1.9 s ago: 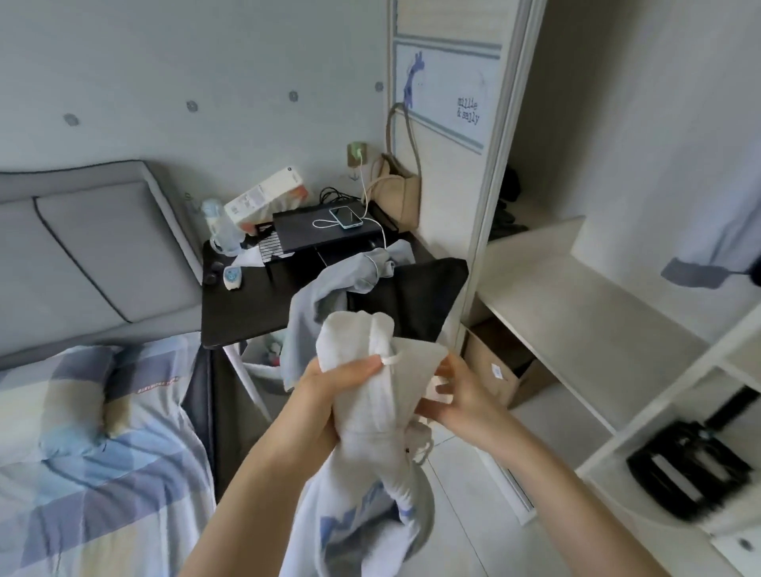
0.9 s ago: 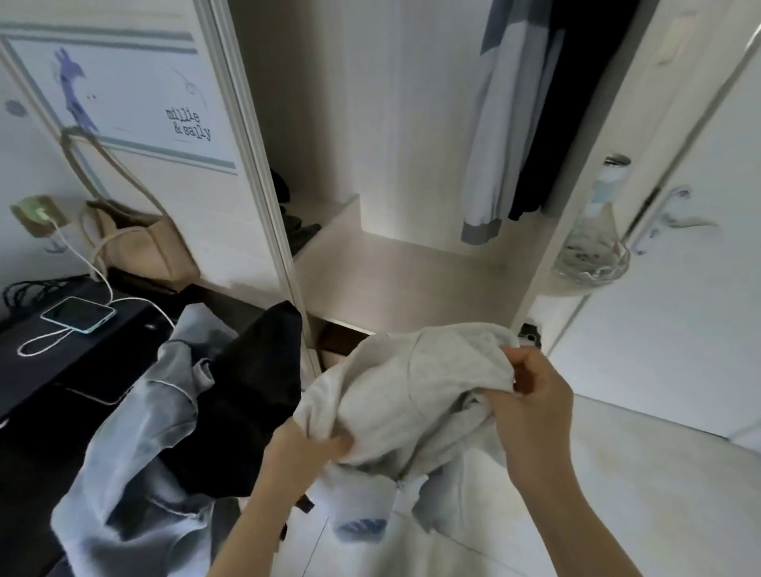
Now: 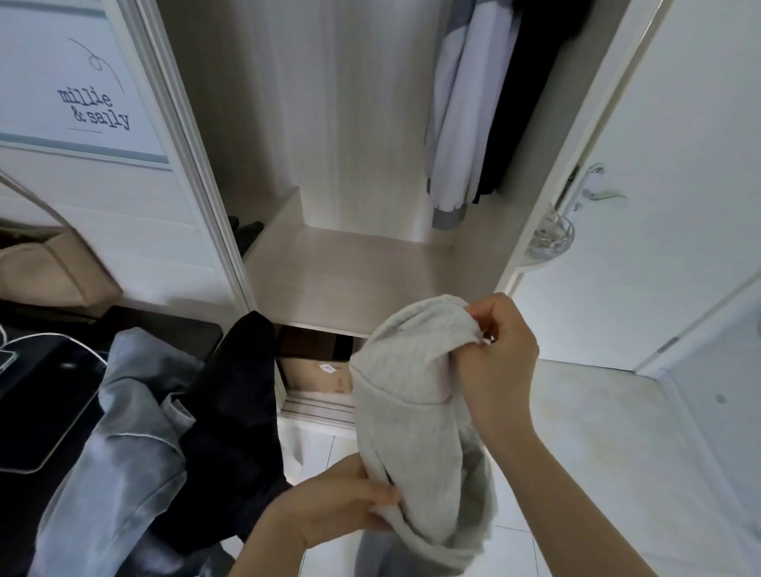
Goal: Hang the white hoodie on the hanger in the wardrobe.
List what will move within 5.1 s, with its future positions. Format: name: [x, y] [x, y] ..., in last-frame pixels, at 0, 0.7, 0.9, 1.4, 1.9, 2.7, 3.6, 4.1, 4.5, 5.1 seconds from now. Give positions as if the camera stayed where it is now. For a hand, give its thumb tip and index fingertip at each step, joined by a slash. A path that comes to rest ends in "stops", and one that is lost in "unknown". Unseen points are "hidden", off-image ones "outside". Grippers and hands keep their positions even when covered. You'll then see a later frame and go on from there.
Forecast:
white hoodie with blue lettering: [419, 440] [359, 390] [359, 328] [343, 258] [334, 209] [328, 105] outside outside outside [333, 142]
left hand: [409, 498]/[419, 472] [321, 309]/[333, 315] [349, 236]/[349, 211] [319, 180]/[344, 119] [223, 218]/[228, 228] outside/[283, 13] outside outside outside [326, 19]/[310, 46]
right hand: [458, 323]/[462, 327] [416, 391]/[412, 337] [360, 344]/[380, 300] [352, 243]/[351, 233] [374, 92]/[367, 83] outside outside outside unknown

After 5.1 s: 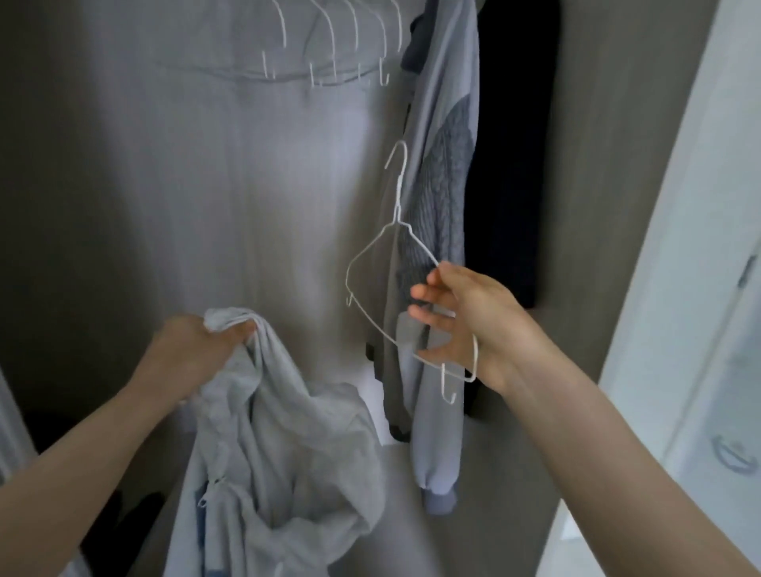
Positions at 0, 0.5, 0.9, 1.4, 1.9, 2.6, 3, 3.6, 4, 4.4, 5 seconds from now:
white hoodie with blue lettering: [274, 464] outside outside outside outside outside outside outside outside outside outside
white wire hanger: [402, 295] [368, 402] [308, 501] outside outside outside outside outside outside outside outside
left hand: [255, 316]/[233, 342] [205, 420]/[186, 435] [248, 446]/[238, 453] outside/[335, 513] outside outside outside outside outside outside outside
right hand: [435, 262]/[426, 282] [466, 395]/[462, 421] [368, 490]/[368, 509] [362, 530]/[387, 569] [401, 537]/outside [415, 554]/[416, 562] outside outside outside outside outside

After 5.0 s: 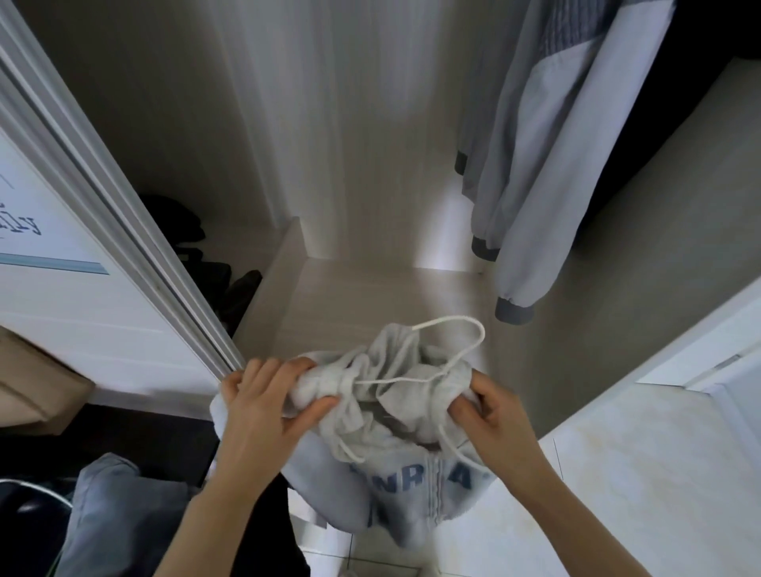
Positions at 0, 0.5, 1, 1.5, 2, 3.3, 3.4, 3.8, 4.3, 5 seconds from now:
white hoodie with blue lettering: [375, 446] [388, 442] [392, 453] [385, 417] [383, 299] outside outside outside outside outside
white wire hanger: [410, 383] [406, 373] [411, 395] [400, 345] [374, 94] hidden hidden hidden hidden hidden
left hand: [336, 392]/[315, 366] [335, 380]/[329, 382] [342, 398]/[338, 390] [276, 359]/[265, 351] [232, 118]/[232, 113] outside outside unknown
right hand: [445, 395]/[451, 409] [491, 388]/[495, 401] [440, 427]/[440, 407] [479, 349]/[470, 319] [533, 168]/[493, 192] unknown

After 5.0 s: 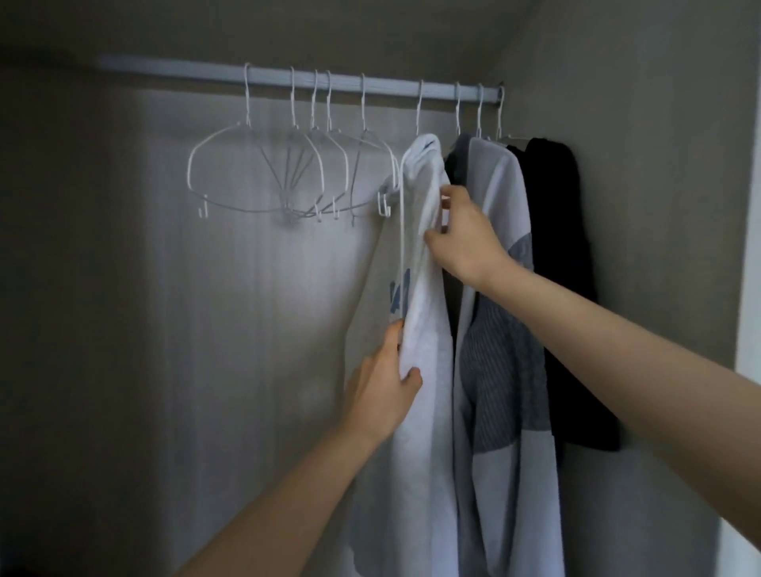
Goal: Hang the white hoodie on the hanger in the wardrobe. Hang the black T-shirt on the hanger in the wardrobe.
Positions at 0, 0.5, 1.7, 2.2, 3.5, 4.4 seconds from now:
white hoodie with blue lettering: [407, 357] [437, 549] stops
left hand: [417, 364]/[407, 316] [391, 497]/[387, 456] unknown
right hand: [431, 228]/[440, 191] [415, 453]/[407, 408] unknown

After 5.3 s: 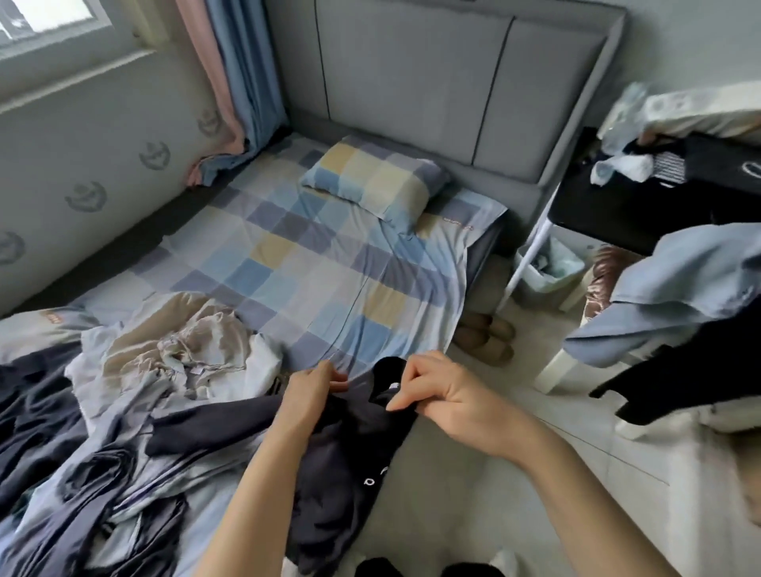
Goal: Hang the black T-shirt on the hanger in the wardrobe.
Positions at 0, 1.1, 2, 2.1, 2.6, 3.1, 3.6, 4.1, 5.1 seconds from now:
black T-shirt: [333, 452] outside outside outside outside outside outside hidden hidden
left hand: [339, 373]/[351, 377] outside outside outside outside outside outside unknown
right hand: [410, 404]/[375, 397] outside outside outside outside outside outside unknown

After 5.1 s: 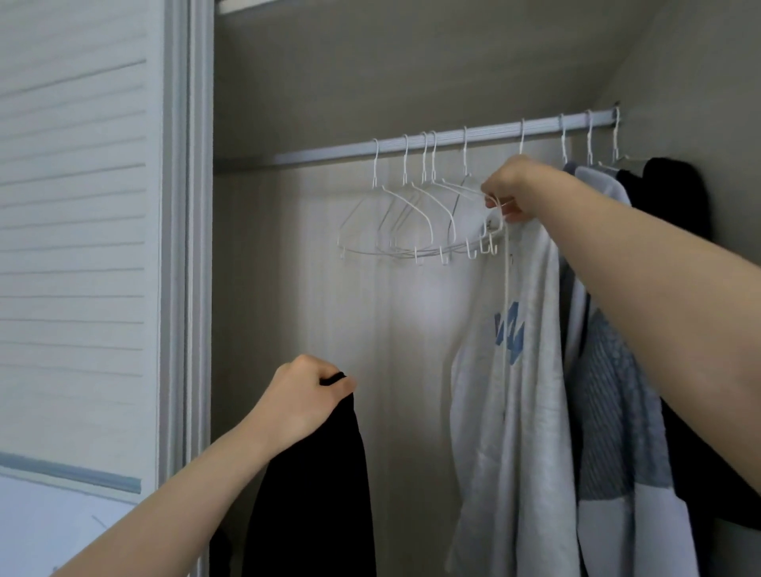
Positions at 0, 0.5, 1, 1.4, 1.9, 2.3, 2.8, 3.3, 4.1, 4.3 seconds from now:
black T-shirt: [315, 500] [343, 477] [367, 470] [364, 490] [380, 536] outside outside outside outside outside
white wire hanger: [472, 217] [481, 198] [505, 187] [508, 188] [569, 340] [539, 533] [504, 562] [487, 522] [397, 489] [392, 495]
left hand: [352, 375]/[317, 398] [369, 382]/[332, 400] [387, 384]/[353, 406] [392, 388]/[365, 408] [394, 388]/[380, 410] [361, 433]/[354, 452] [343, 444]/[331, 465] [410, 373]/[392, 405] [377, 378]/[369, 421] [370, 389]/[327, 435]
right hand: [491, 190]/[488, 200] [499, 168]/[498, 167] [533, 157]/[528, 156] [543, 155]/[533, 158] [594, 338]/[571, 351] [615, 493]/[610, 533] [606, 525]/[611, 570] [574, 556]/outside outside outside

